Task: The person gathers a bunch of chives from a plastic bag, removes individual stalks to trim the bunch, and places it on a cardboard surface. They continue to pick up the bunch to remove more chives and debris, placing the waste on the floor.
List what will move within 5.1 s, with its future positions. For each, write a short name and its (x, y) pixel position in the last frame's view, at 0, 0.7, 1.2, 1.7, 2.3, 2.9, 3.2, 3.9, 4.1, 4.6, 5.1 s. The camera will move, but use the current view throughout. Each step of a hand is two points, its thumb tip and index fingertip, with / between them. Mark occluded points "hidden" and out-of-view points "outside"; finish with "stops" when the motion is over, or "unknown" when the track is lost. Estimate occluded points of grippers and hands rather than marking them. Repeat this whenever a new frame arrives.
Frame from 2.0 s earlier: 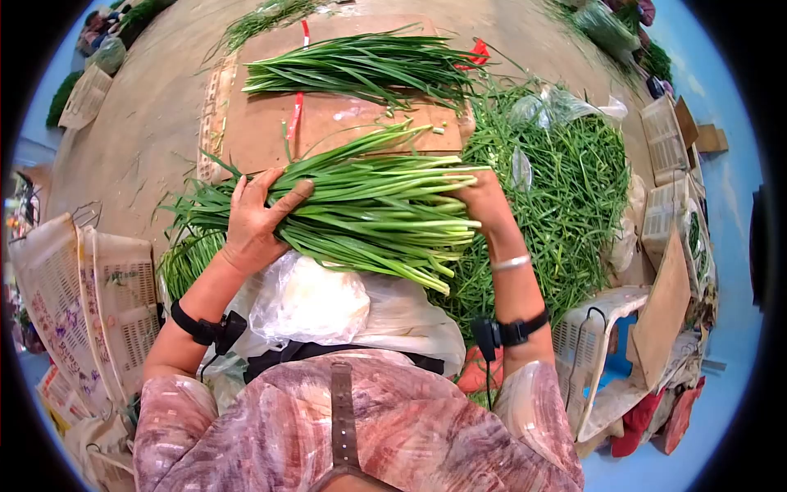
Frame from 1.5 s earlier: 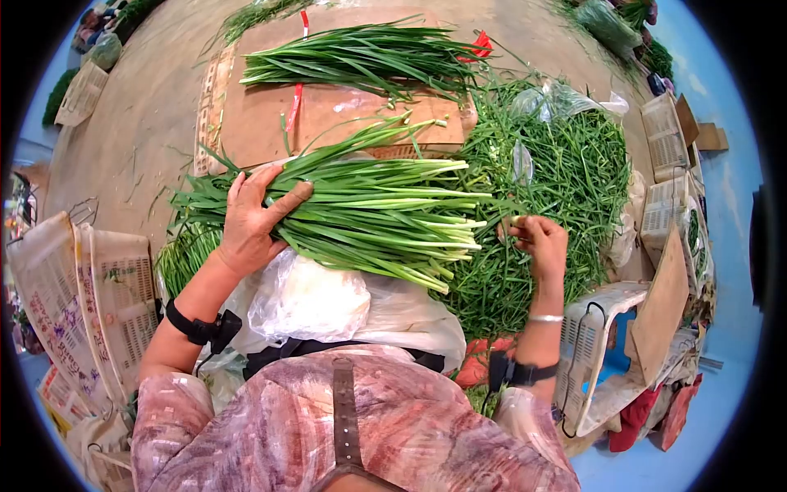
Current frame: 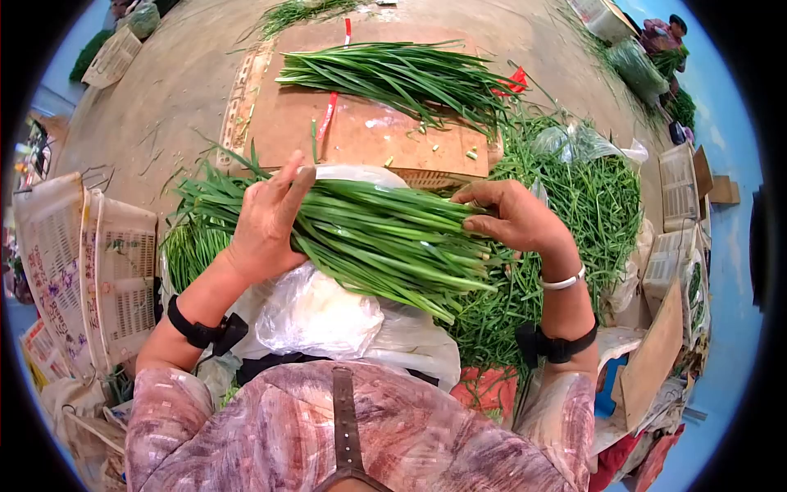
bunch of green chives: (357, 231) (359, 228) (359, 230) (351, 228) (355, 181) (353, 198) (349, 201) (357, 197) (356, 193) (353, 199) (309, 206)
left hand: (323, 240)/(323, 166) (321, 239)/(327, 166) (314, 240)/(323, 170) (308, 236)/(315, 174) (311, 207)/(281, 149) (318, 226)/(303, 153) (319, 221)/(297, 153) (319, 221)/(302, 158) (320, 220)/(302, 155) (318, 221)/(302, 155) (303, 224)/(289, 148)
right hand: (468, 216)/(459, 199) (463, 237)/(468, 222) (498, 208)/(493, 209) (568, 272)/(574, 266) (462, 202)/(467, 182) (465, 165)/(461, 173) (457, 245)/(459, 237) (493, 232)/(464, 223) (465, 261)/(453, 247) (454, 250)/(454, 243) (319, 225)/(310, 144)

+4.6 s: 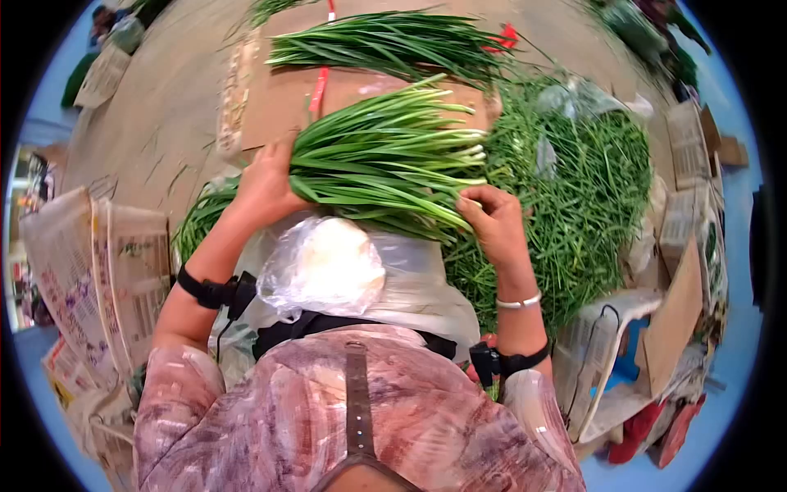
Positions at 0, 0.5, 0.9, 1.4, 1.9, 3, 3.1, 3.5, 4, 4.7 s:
bunch of green chives: (350, 162) (304, 170) (294, 165) (262, 20) (639, 78) (385, 36) (378, 53) (382, 48) (389, 43) (390, 42)
left hand: (317, 187)/(295, 125) (302, 192)/(280, 118) (277, 175)/(268, 119) (316, 58)/(328, 39) (458, 67)/(514, 15) (323, 60)/(380, 57) (331, 57)/(383, 58) (362, 69)/(392, 70) (389, 74)/(417, 82) (393, 71)/(412, 76)
right hand: (458, 203)/(457, 196) (314, 186)/(297, 108) (299, 202)/(276, 98) (322, 83)/(328, 65) (659, 60)/(638, 23) outside (383, 4)/(385, 17) outside/(425, 10) (469, 84)/(468, 98) (419, 81)/(413, 70)

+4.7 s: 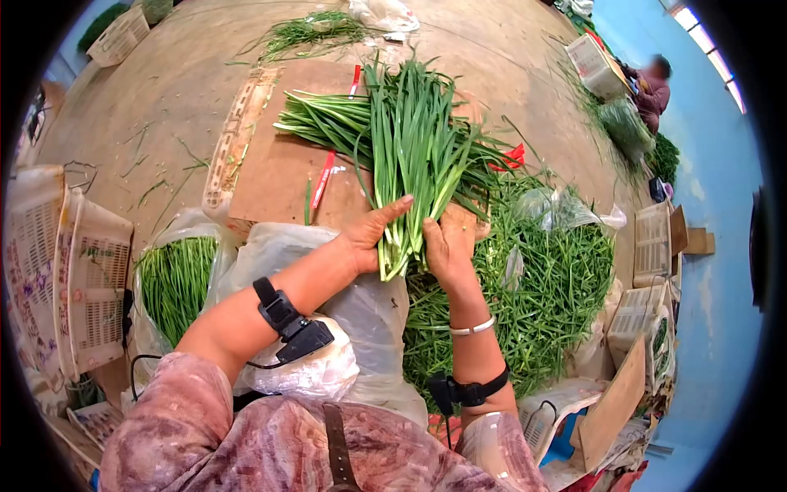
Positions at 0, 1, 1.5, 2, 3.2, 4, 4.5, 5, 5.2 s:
bunch of green chives: (412, 160) (415, 162) (602, 249) (533, 346) (402, 283) (393, 290) (402, 310) (356, 300) (352, 296)
left hand: (406, 195)/(421, 202) (433, 221)/(440, 218) (512, 291)/(525, 257) (523, 312)/(529, 300) (374, 231)/(394, 218) (336, 227)/(367, 211) (356, 244)/(386, 232) (310, 246)/(336, 232) (309, 250)/(332, 237)
right hand: (428, 214)/(425, 196) (449, 209)/(426, 212) (571, 360)/(568, 298) (496, 466)/(505, 423) (502, 323)/(530, 275) (464, 285)/(467, 279) (418, 302)/(429, 224) (370, 355)/(387, 255) (375, 344)/(390, 261)

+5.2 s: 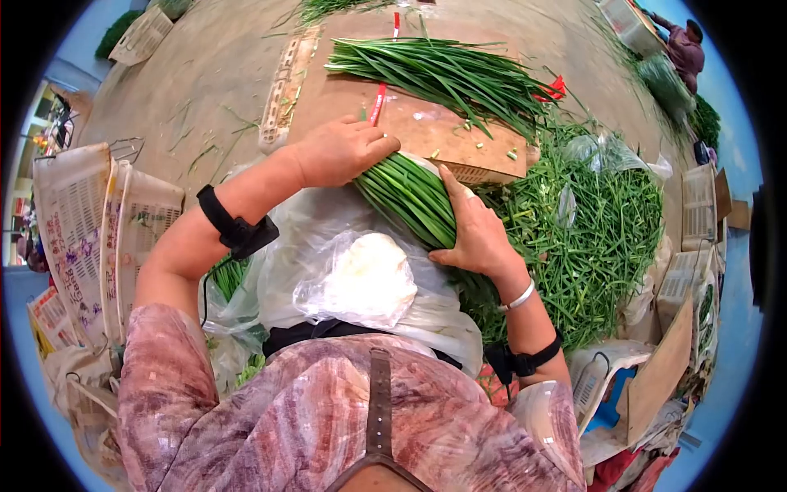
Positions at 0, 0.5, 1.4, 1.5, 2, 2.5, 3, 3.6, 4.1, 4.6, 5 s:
bunch of green chives: (412, 199) (414, 198) (415, 194) (416, 194) (419, 193) (412, 192) (407, 195) (408, 200) (407, 204) (414, 205) (442, 194)
single chive leaf: hidden hidden hidden hidden (376, 182) (289, 98) hidden hidden hidden hidden hidden
left hand: (370, 156)/(391, 142) (358, 159)/(383, 138) (368, 187)/(374, 172) (365, 188)/(371, 178) (364, 181)/(372, 172) (299, 128)/(305, 124) (251, 90)/(267, 72) (374, 138)/(386, 133) (519, 147)/(563, 65) (337, 220)/(393, 144) (348, 196)/(380, 141)
right hand: (435, 255)/(448, 164) (450, 249)/(460, 174) (460, 231)/(455, 180) (461, 229)/(456, 179) (461, 230)/(460, 181) (462, 231)/(461, 182) (472, 228)/(463, 181) (479, 220)/(466, 184) (478, 221)/(463, 186) (478, 217)/(460, 182) (479, 190)/(471, 161)

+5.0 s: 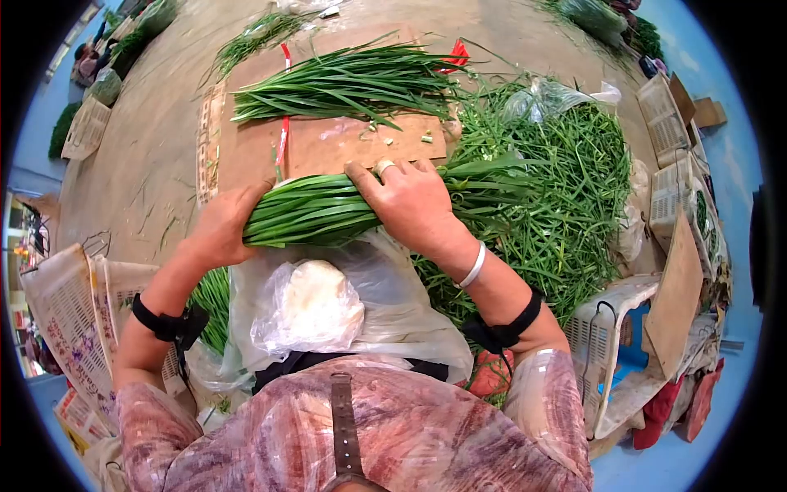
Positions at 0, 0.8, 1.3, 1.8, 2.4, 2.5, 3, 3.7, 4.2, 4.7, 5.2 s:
bunch of green chives: (344, 207) (360, 208) (355, 209) (349, 194) (316, 10) (348, 54) (386, 99) (383, 100) stops
few loose chive leaves: hidden hidden hidden hidden hidden hidden hidden hidden (381, 72) (387, 110) (295, 135)
left hand: (265, 238)/(273, 179) (259, 227)/(276, 187) (263, 225)/(274, 192) (258, 219)/(265, 183) (273, 114)/(249, 73) (317, 142)/(289, 110) (376, 144)/(370, 142) (406, 158)/(414, 152) (416, 164)/(414, 150) (386, 144)/(399, 150) (404, 151)/(412, 153)
right hand: (377, 189)/(359, 165) (471, 179)/(468, 166) (426, 175)/(428, 170) (525, 206)/(531, 206) (299, 110)/(295, 114) (324, 120)/(320, 134) (390, 135)/(384, 134) (401, 132)/(436, 112) (411, 109)/(418, 104) (393, 139)/(392, 127) (361, 148)/(368, 141)

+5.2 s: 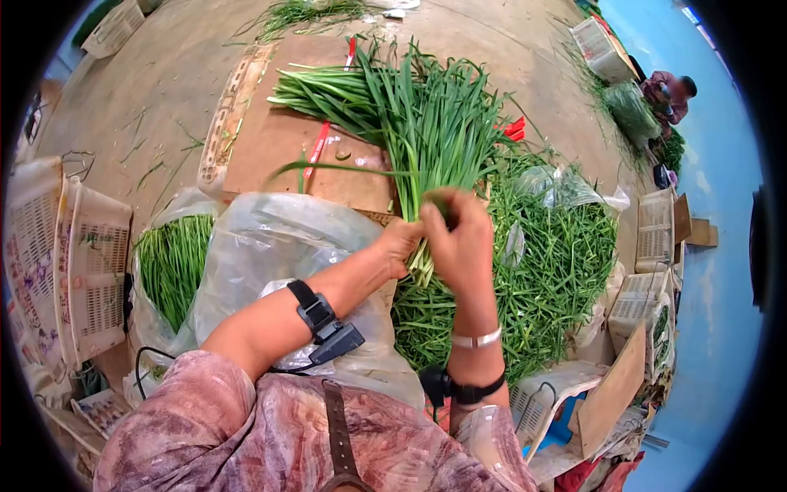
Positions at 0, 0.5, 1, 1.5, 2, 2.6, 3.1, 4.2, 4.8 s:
bunch of green chives: (437, 154) (436, 153) (436, 145) (433, 164) (427, 166) (440, 169) (440, 165) (396, 142) (402, 135)
few loose chive leaves: (350, 169) (443, 161) (352, 153) (434, 128) (433, 127) (513, 127) hidden hidden hidden
left hand: (441, 219)/(445, 221) (429, 207)/(444, 214) (431, 232)/(444, 230) (419, 224)/(428, 229) (422, 202)/(446, 213) (429, 193)/(459, 206) (425, 216)/(452, 225) (401, 205)/(425, 208) (402, 213)/(420, 213)
right hand: (416, 215)/(423, 208) (452, 186)/(456, 186) (424, 187)/(420, 179) (451, 158)/(452, 168) (445, 156)/(450, 164) (523, 154)/(521, 158) (518, 239)/(527, 236) (438, 172)/(451, 168) (357, 171)/(362, 165)

